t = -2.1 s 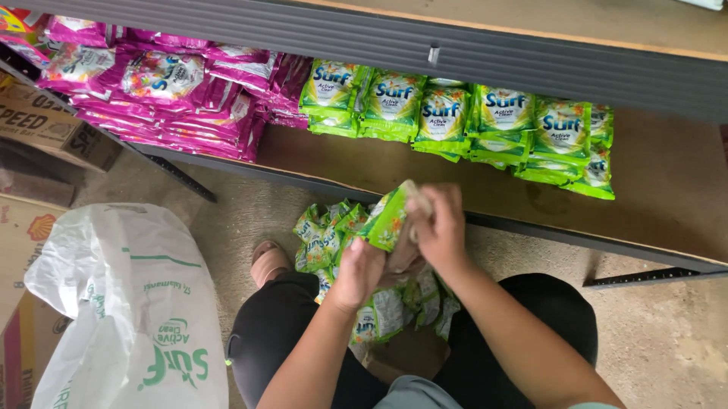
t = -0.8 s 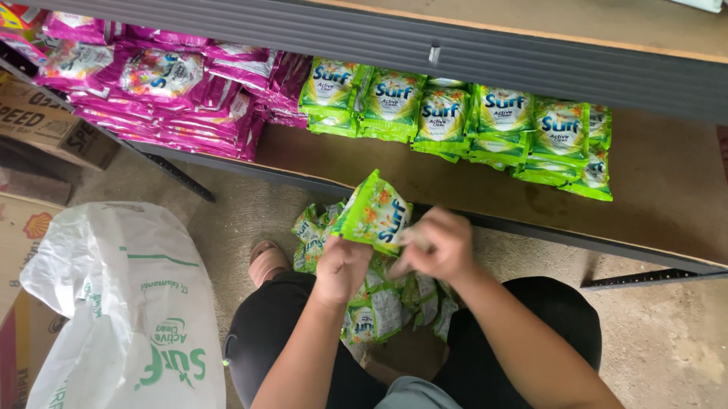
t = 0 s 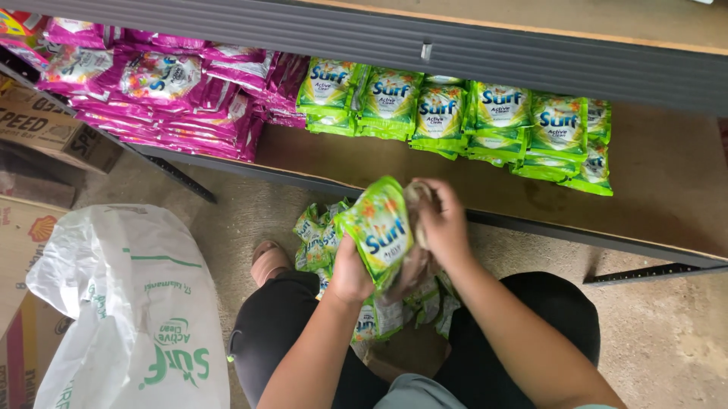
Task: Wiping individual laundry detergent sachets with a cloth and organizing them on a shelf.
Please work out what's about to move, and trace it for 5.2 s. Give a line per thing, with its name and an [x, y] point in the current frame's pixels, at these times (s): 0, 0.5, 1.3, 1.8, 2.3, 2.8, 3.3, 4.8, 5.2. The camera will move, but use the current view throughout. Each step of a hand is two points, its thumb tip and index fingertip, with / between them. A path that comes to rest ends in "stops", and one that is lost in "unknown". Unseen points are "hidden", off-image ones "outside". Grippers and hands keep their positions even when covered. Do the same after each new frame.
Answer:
green Surf detergent sachet pack: [379, 231] [364, 226] [365, 218] [355, 221] [352, 221] [349, 227] [349, 221] [397, 224] [398, 222]
beige wiping cloth: [414, 236] [400, 238] [373, 269] [378, 274] [389, 251] [407, 240] [416, 276] [425, 247] [422, 250]
left hand: [357, 212]/[392, 211] [344, 208]/[379, 198] [335, 210]/[369, 185] [315, 212]/[352, 182] [317, 212]/[352, 181] [309, 209]/[352, 181] [316, 207]/[354, 182] [391, 219]/[370, 248] [417, 254]/[384, 218]
right hand: [416, 198]/[413, 186] [393, 223]/[394, 214] [366, 267]/[371, 255] [373, 270]/[378, 256] [382, 249]/[386, 236] [400, 219]/[407, 207] [400, 252]/[394, 237] [423, 208]/[418, 190] [425, 206]/[420, 187]

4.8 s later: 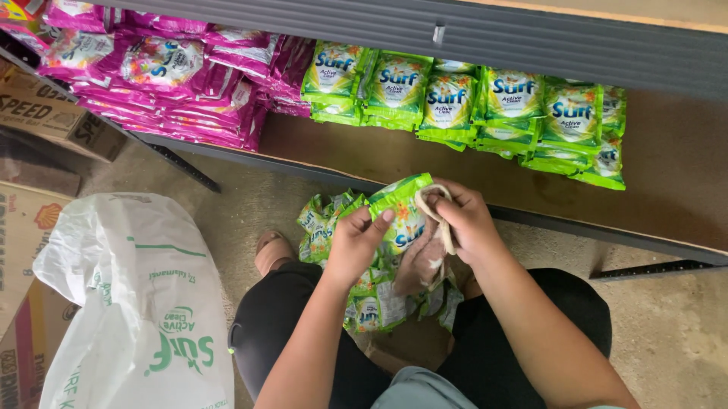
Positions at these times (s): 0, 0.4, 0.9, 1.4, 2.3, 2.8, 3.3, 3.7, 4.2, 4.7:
green Surf detergent sachet pack: [400, 218] [402, 216] [403, 210] [398, 229] [390, 225] [400, 238] [385, 237] [386, 234] [375, 228] [362, 211]
beige wiping cloth: [429, 241] [426, 244] [429, 238] [432, 251] [413, 222] [440, 197] [404, 207] [412, 221] [401, 222] [393, 222]
left hand: [395, 213]/[373, 242] [421, 248]/[388, 212] [418, 240]/[383, 207] [344, 214]/[402, 228] [346, 210]/[414, 202] [326, 214]/[398, 225] [317, 214]/[357, 253] [311, 218]/[387, 220] [302, 207]/[359, 206] [307, 205]/[365, 192]
right hand: [427, 202]/[422, 183] [430, 199]/[424, 180] [431, 195]/[428, 177] [431, 208]/[421, 199] [381, 246]/[375, 231] [440, 181]/[442, 165] [396, 231]/[396, 221] [403, 217]/[404, 195] [394, 226]/[392, 209] [389, 234]/[389, 224]

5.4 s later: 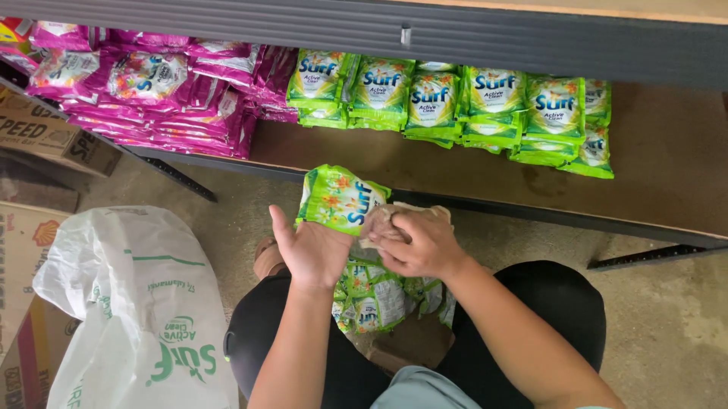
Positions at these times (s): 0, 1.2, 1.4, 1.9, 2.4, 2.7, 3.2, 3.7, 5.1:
green Surf detergent sachet pack: [345, 203] [345, 228] [353, 230] [361, 233] [346, 217] [348, 216] [353, 214] [354, 212] hidden
beige wiping cloth: [396, 225] [389, 267] [422, 223] [383, 218] [386, 228] [409, 216] [406, 199] [389, 222] [401, 226]
left hand: [269, 205]/[330, 178] [346, 230]/[346, 231] [349, 231]/[353, 230] [339, 216]/[371, 208] [333, 217]/[354, 194] [334, 220]/[349, 192] [341, 222]/[352, 197] [346, 224]/[359, 212] [370, 229]/[433, 225]
right hand: [382, 247]/[382, 234] [393, 276]/[380, 256] [444, 210]/[429, 190] [382, 212]/[375, 194] [372, 262]/[365, 247] [392, 244]/[387, 219] [402, 221]/[398, 201] [379, 238]/[371, 229] [385, 230]/[394, 216]

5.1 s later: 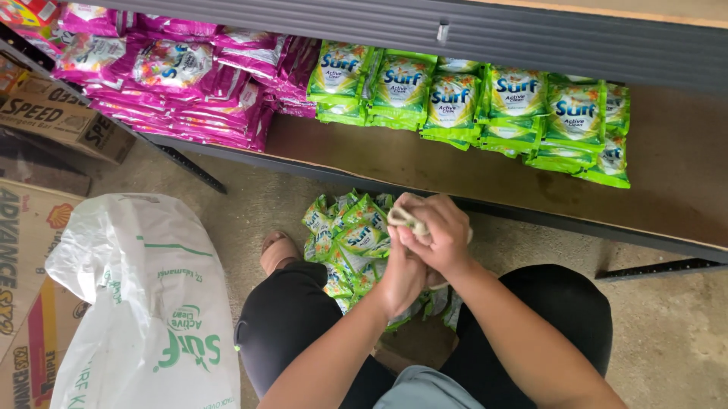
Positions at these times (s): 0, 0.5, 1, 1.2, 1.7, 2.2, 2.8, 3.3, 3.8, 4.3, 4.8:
green Surf detergent sachet pack: hidden [409, 218] [426, 233] [426, 233] [423, 220] [423, 233] [404, 238] [397, 207] [386, 202] [374, 199] [377, 209]
beige wiping cloth: [413, 223] [448, 206] [458, 244] [450, 237] [404, 227] [447, 230] [404, 204] [399, 217] [399, 224] [393, 230] [406, 217]
left hand: [382, 224]/[444, 223] [444, 252]/[442, 268] [432, 256]/[410, 210] [433, 260]/[423, 261] [415, 242]/[420, 224] [411, 253]/[422, 240] [405, 245]/[413, 235] [392, 220]/[416, 216] [360, 200]/[379, 170] [331, 193]/[366, 170] [345, 193]/[372, 166]
right hand: [397, 226]/[405, 213] [428, 185]/[436, 184] [431, 209]/[432, 204] [425, 212]/[431, 193] [385, 244]/[392, 216] [433, 184]/[439, 185] [401, 223]/[402, 198] [383, 244]/[382, 203] [378, 256]/[377, 225] [382, 252]/[375, 222] [401, 226]/[403, 196]

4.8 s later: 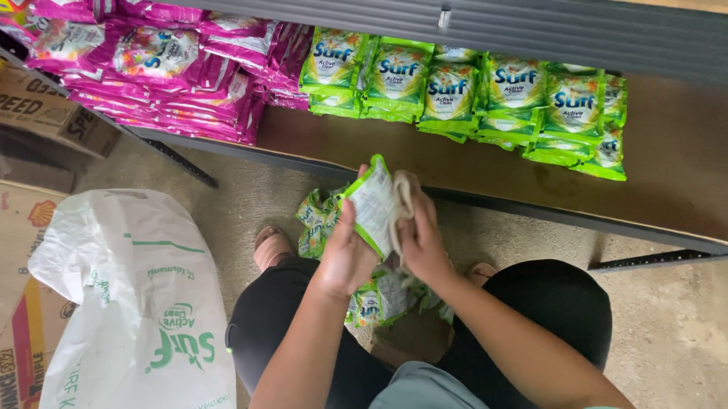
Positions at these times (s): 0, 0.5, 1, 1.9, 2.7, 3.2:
green Surf detergent sachet pack: [374, 208] [391, 218] [381, 213] [379, 214] [364, 215] [355, 216]
beige wiping cloth: [403, 214] [430, 216] [385, 224] [393, 233] [400, 225] [402, 246]
left hand: [341, 192]/[368, 163] [389, 218]/[395, 219] [327, 199]/[413, 213] [320, 210]/[410, 211] [313, 210]/[382, 189] [277, 207]/[347, 179]
right hand: [397, 223]/[399, 192] [419, 198]/[429, 183] [381, 254]/[369, 222] [392, 247]/[387, 222] [395, 226]/[397, 217] [397, 221]/[388, 218]

